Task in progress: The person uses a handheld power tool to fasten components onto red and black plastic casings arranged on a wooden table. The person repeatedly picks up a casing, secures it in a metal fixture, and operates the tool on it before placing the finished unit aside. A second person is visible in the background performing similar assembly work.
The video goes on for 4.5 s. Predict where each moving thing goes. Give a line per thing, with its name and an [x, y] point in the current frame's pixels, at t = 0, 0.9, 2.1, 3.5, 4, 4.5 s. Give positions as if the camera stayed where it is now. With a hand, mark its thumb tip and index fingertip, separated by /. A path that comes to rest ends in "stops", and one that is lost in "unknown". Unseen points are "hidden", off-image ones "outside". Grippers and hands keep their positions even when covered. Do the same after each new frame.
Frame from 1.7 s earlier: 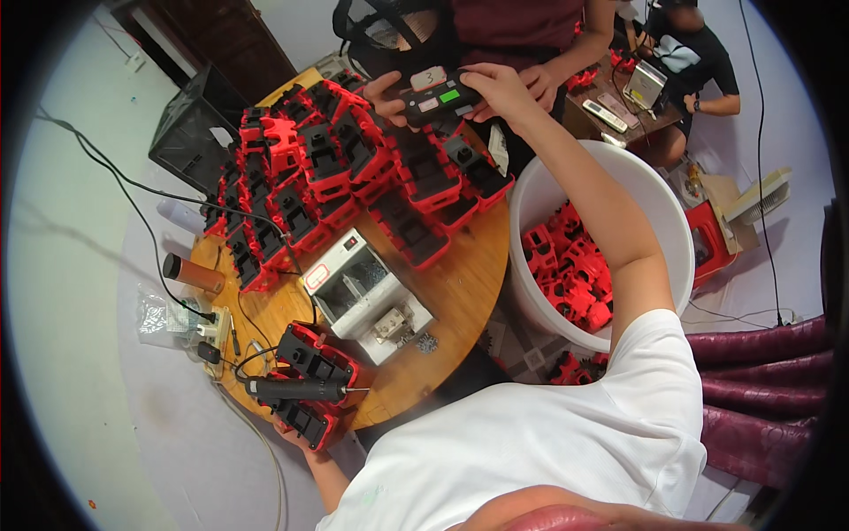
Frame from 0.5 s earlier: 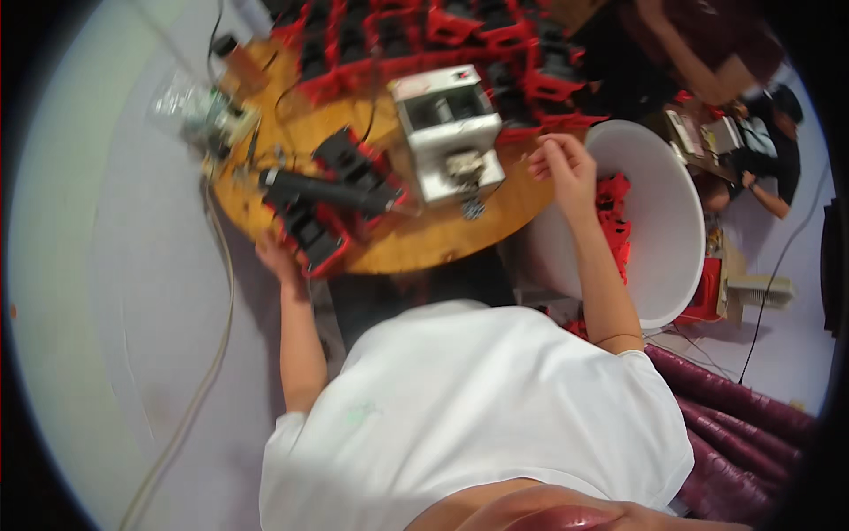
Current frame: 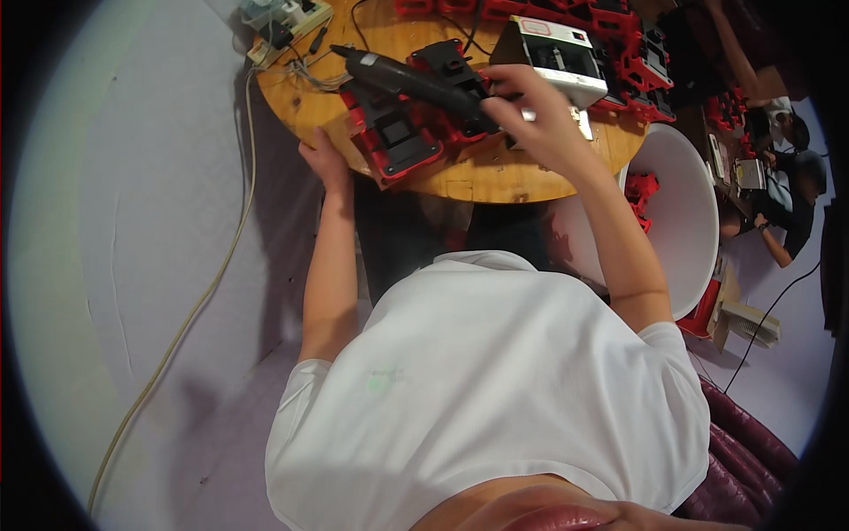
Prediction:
black electric screwdriver: [422, 88] [635, 108] [624, 110] [421, 79] [380, 36] [379, 35]
left hand: [316, 127]/[314, 127] [314, 127]/[312, 127] [296, 120]/[277, 124] [345, 66]/[345, 59] [383, 96]/[356, 78] [384, 96]/[355, 77]
right hand: [494, 104]/[494, 75] [613, 73]/[618, 63] [657, 96]/[638, 62] [469, 6]/outside outside outside

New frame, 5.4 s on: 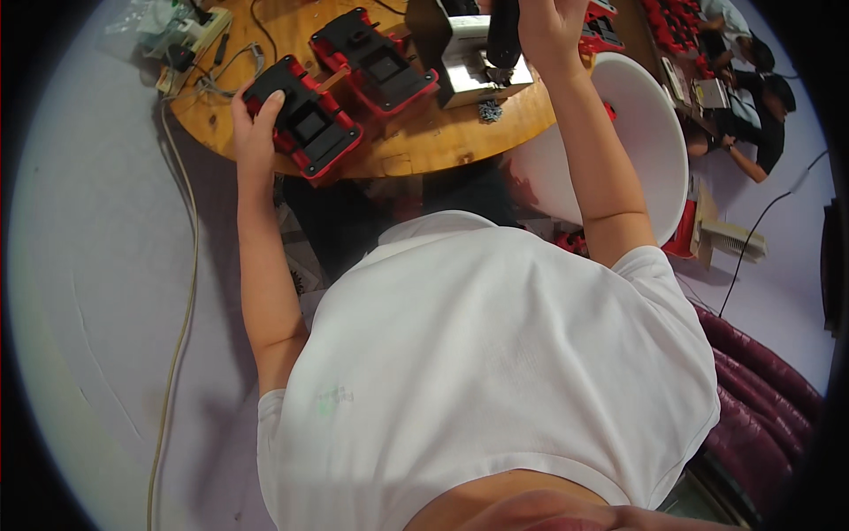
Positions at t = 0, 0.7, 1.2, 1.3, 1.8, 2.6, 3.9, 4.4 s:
black electric screwdriver: [504, 27] [545, 47] [546, 47] [544, 47] [264, 31] [192, 76] [447, 38] [396, 75]
red and black plastic casing: [302, 117] [302, 117] [302, 117] [302, 117] [302, 117] [302, 117] [294, 129] [255, 100]
red and black plastic casing: [374, 61] [374, 61] [374, 61] [374, 61] [374, 61] [374, 61] [317, 85] [320, 102]
left hand: [277, 89]/[257, 80] [274, 88]/[255, 78] [273, 89]/[256, 77] [272, 88]/[255, 77] [289, 87]/[258, 75] [301, 88]/[273, 74] [322, 40]/[322, 64] [281, 55]/[311, 33]
right hand: outside [591, 22]/outside [585, 36]/[583, 5] [589, 28]/outside outside [155, 36]/[168, 11] [427, 6]/[417, 0] [380, 55]/[378, 49]

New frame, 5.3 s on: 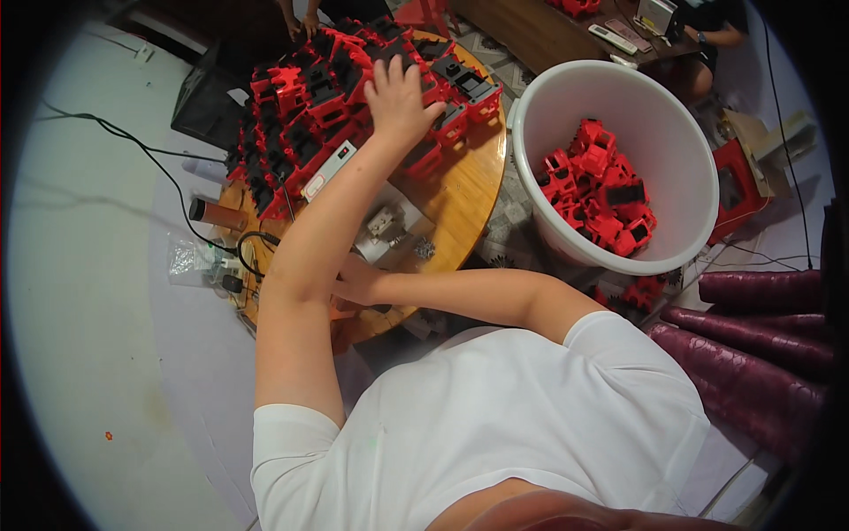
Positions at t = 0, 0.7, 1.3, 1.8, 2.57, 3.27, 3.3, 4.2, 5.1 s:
black electric screwdriver: hidden [319, 270] [341, 266] [334, 272] [324, 271] [325, 243] [320, 240] [339, 198] [344, 220]
red and black plastic casing: [414, 113] [221, 299] [292, 321] [296, 323] [301, 327] stops
red and black plastic casing: hidden hidden hidden hidden [355, 71] [257, 294] [265, 295] [307, 269] [313, 276]
left hand: [437, 105]/[416, 69] [240, 302]/[220, 308] [329, 329]/[303, 325] [296, 318]/[280, 309] [375, 97]/[353, 78] [279, 300]/[256, 303] [297, 301]/[271, 304] [342, 285]/[323, 264] [292, 290]/[273, 282]
right hand: [315, 289]/[308, 263] [309, 279]/[307, 252] [324, 258]/[332, 257] [321, 273]/[326, 264] [320, 294]/[324, 269] [306, 245]/[311, 234] [300, 228]/[305, 220] [322, 202]/[324, 166] [315, 181]/[323, 153]

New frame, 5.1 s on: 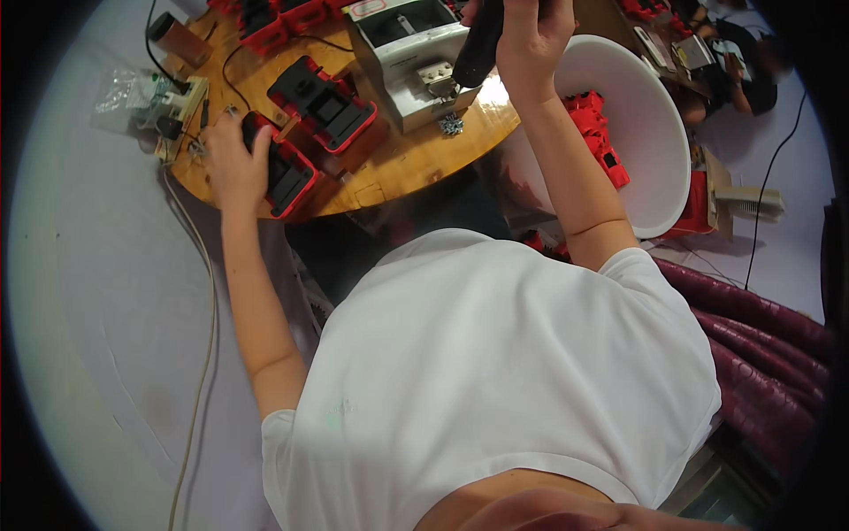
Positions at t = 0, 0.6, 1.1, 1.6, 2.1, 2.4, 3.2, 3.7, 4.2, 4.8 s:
black electric screwdriver: [484, 37] [453, 54] [462, 56] [444, 64] [359, 74] [352, 76] [349, 84] [447, 64] [451, 63] [416, 77]
left hand: [265, 127]/[239, 114] [264, 126]/[242, 113] [263, 125]/[241, 112] [265, 125]/[239, 113] [289, 108]/[282, 84] [288, 109]/[283, 82] [289, 107]/[276, 80] stops
right hand: outside [467, 9]/outside [490, 24]/outside outside [400, 4]/outside [379, 7]/outside [352, 33]/outside [462, 12]/outside [476, 13]/outside outside

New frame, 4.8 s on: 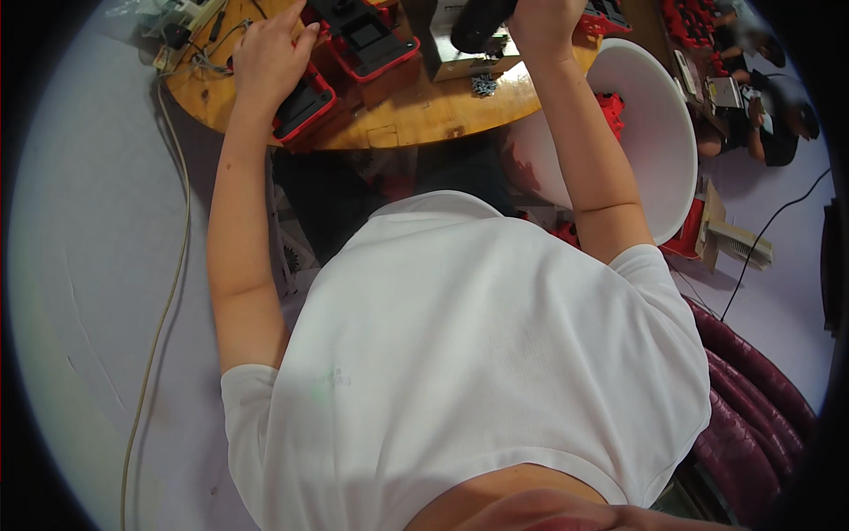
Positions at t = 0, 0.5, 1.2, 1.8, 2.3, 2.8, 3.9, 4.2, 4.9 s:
black electric screwdriver: [483, 20] [359, 25] [439, 16] [507, 23] [318, 41] [275, 61] [513, 15] [436, 14] [220, 114]
left hand: [313, 27]/[302, 1] [314, 29]/[300, 4] [308, 32]/[295, 7] [312, 28]/[301, 4] [313, 14]/[304, 2] [316, 27]/[306, 5] [313, 29]/[299, 3] [300, 33]/[274, 17] [295, 32]/outside
right hand: outside outside outside outside outside [237, 57]/outside outside outside [193, 74]/[203, 6]

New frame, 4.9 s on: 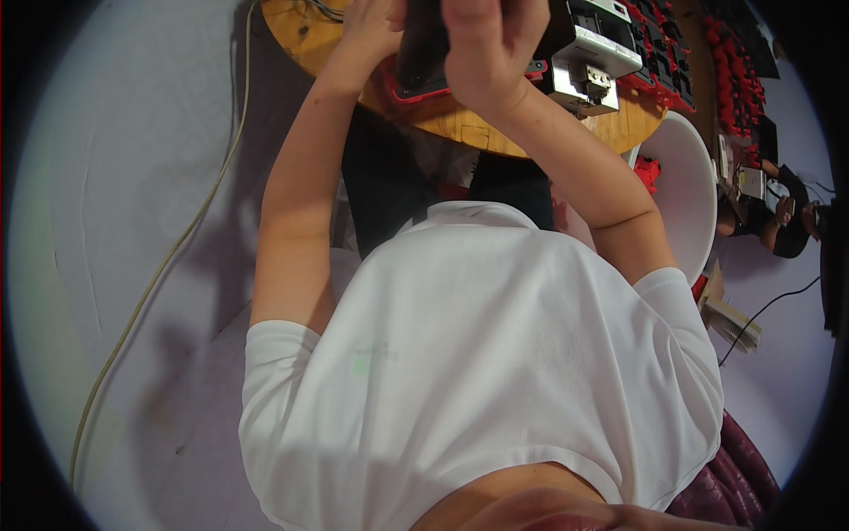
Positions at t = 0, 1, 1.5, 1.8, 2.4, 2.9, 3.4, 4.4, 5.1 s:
black electric screwdriver: [424, 37] [645, 85] [642, 86] [640, 88] outside outside outside [612, 33] outside
right hand: outside [695, 74]/[698, 52] [688, 78]/[694, 56] [692, 59]/[682, 41] unknown

